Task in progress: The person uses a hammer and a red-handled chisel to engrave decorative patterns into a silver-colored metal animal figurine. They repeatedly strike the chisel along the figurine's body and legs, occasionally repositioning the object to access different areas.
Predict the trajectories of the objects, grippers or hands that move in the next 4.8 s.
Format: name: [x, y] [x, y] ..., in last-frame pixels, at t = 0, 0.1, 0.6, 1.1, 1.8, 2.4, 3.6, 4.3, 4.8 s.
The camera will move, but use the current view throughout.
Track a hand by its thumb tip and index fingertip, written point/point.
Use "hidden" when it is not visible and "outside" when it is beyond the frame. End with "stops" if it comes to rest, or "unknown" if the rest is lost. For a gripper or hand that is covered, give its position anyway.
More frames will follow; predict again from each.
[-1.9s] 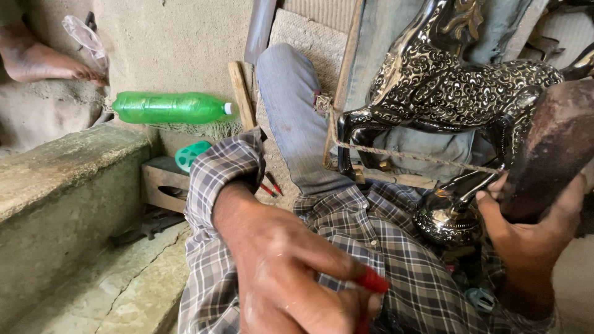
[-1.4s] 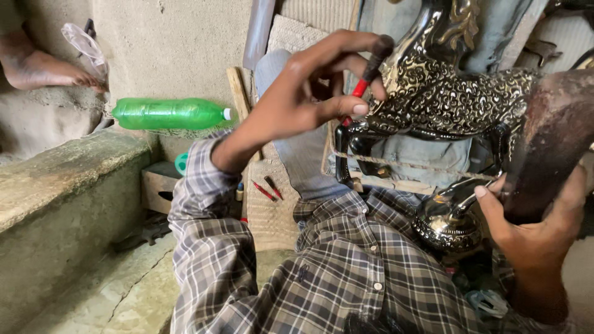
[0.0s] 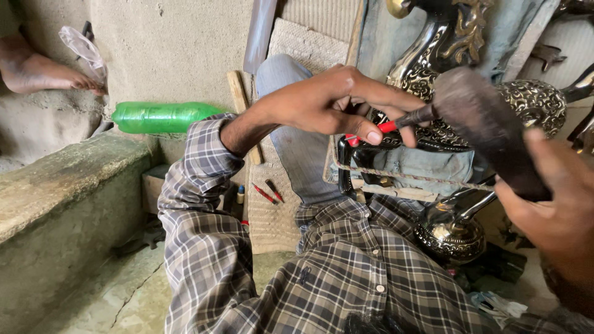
red-handled chisel: [390, 126] [392, 125] [389, 127] [389, 120] [383, 115] [375, 108] [367, 99] [365, 110] [370, 109]
dark wooden mallet block: [492, 130] [547, 123] [559, 113] [497, 117] [560, 95] outside [515, 55] [538, 51] [526, 57]
left hand: [380, 144]/[420, 110] [382, 143]/[422, 107] [379, 143]/[419, 105] [380, 139]/[415, 99] [379, 133]/[405, 90] [369, 129]/[390, 89] [380, 117]/[385, 63] [375, 122]/[387, 81] [375, 123]/[381, 81]
right hand: [502, 182]/[548, 131] [511, 178]/[565, 119] [505, 179]/[533, 149] [521, 174]/[543, 139] [533, 155]/[539, 121] [549, 163]/[557, 109] [569, 134]/[557, 75] [563, 149]/[548, 74] [577, 111]/[547, 58]

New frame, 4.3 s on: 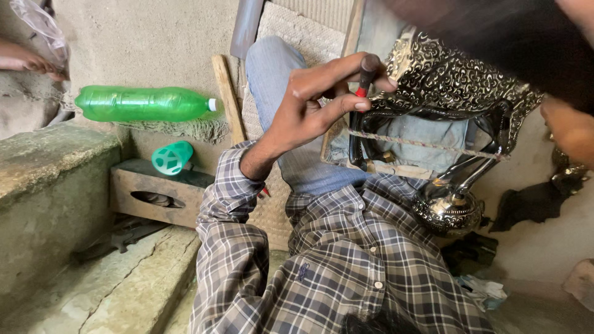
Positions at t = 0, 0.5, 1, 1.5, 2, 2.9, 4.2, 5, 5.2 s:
red-handled chisel: [364, 85] [367, 87] [366, 85] [364, 95] [368, 96] [367, 98] [369, 102] [330, 98] [328, 99]
dark wooden mallet block: [510, 39] [500, 45] [471, 54] [501, 47] [465, 62] [471, 66] [472, 76] [457, 105] [450, 104]
thin twisted rope: [423, 144] [423, 144] [423, 144] [423, 144] [423, 144] [423, 144] [423, 144] [409, 126] [410, 127]
left hand: [373, 98]/[387, 54] [370, 103]/[380, 56] [369, 99]/[378, 51] [374, 107]/[384, 67] [382, 107]/[392, 58] [371, 110]/[380, 70] [371, 113]/[380, 77] [326, 101]/[338, 76] [315, 107]/[332, 87]
right hand: [534, 129]/[520, 59] [545, 93]/[519, 45] [539, 100]/[520, 57] [535, 99]/[519, 63] [530, 100]/[519, 69] [522, 105]/[525, 86] [511, 128]/[504, 73] [427, 157]/[442, 78] [420, 157]/[437, 81]

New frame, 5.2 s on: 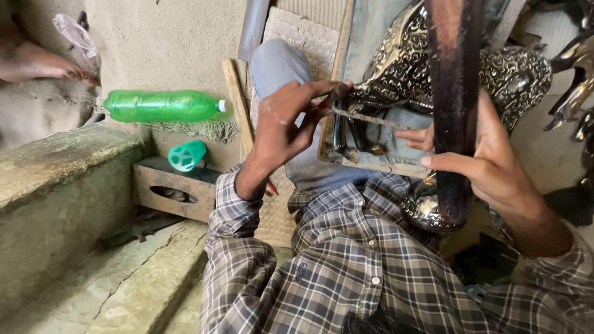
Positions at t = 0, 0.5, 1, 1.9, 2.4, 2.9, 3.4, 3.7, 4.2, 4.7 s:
red-handled chisel: [329, 99] [340, 72] [327, 98] [367, 109] [373, 115] [368, 118] [366, 118] [367, 118] [365, 123] [366, 128]
dark wooden mallet block: [455, 102] [459, 98] [509, 106] [585, 47] [478, 88] [500, 92] [542, 53] [489, 88] [529, 65] [521, 71]
thin twisted rope: [399, 125] [405, 111] [421, 111] stops
left hand: [318, 107]/[332, 88] [335, 79]/[347, 55] [338, 116]/[324, 73] [365, 128]/[371, 87] [371, 132]/[380, 91] [368, 133]/[372, 97] [369, 133]/[369, 94] [370, 133]/[373, 94] [369, 141]/[366, 100] [371, 144]/[369, 108]
right hand: [424, 157]/[442, 79] [422, 156]/[447, 81] [457, 164]/[486, 101] [548, 135]/[555, 119] [529, 130]/[522, 80] [552, 127]/[537, 78] [545, 124]/[528, 76] [544, 120]/[527, 71] [547, 129]/[526, 80] [548, 129]/[512, 82]

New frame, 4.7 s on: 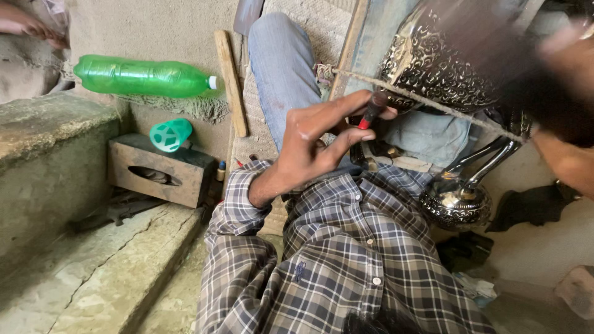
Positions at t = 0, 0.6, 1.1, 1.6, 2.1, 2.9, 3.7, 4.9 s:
red-handled chisel: [368, 117] [366, 128] [366, 143] [354, 159] [345, 146] [350, 142] [360, 148] [367, 150]
dark wooden mallet block: [520, 70] [509, 71] [469, 109] [517, 103] [500, 152] [471, 98] [448, 117] [483, 100]
left hand: [371, 134]/[374, 95] [368, 141]/[378, 108] [367, 156]/[378, 122] [361, 166]/[364, 143] [350, 152]/[339, 122] [356, 150]/[351, 123] [363, 158]/[363, 130] [365, 157]/[370, 133]
right hand: [538, 129]/[510, 80] [528, 142]/[504, 90] [528, 153]/[492, 113] [476, 162]/[495, 137] [454, 193]/[496, 130] [485, 144]/[506, 98] [501, 160]/[502, 115] [486, 156]/[481, 125]

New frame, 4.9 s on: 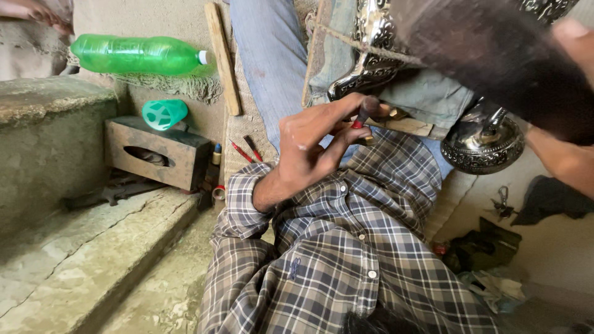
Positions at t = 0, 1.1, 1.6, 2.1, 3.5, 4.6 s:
engraved metal horse figurine: [436, 23] [436, 23] [436, 23] [436, 23] hidden outside
thin twisted rope: [394, 56] [432, 82] [440, 62] [435, 77] hidden hidden
left hand: [360, 128]/[362, 97] [351, 94]/[340, 54] [382, 48]/[344, 12] [356, 81]/[331, 74] unknown
right hand: [503, 127]/[495, 88] [487, 92]/[532, 73] outside [560, 3]/outside outside/[557, 123] unknown

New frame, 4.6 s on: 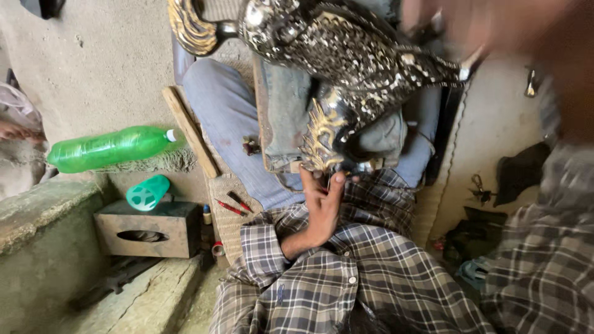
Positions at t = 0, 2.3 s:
engraved metal horse figurine: [339, 48] [340, 27]
left hand: [340, 172]/[324, 150] [280, 133]/[275, 118]

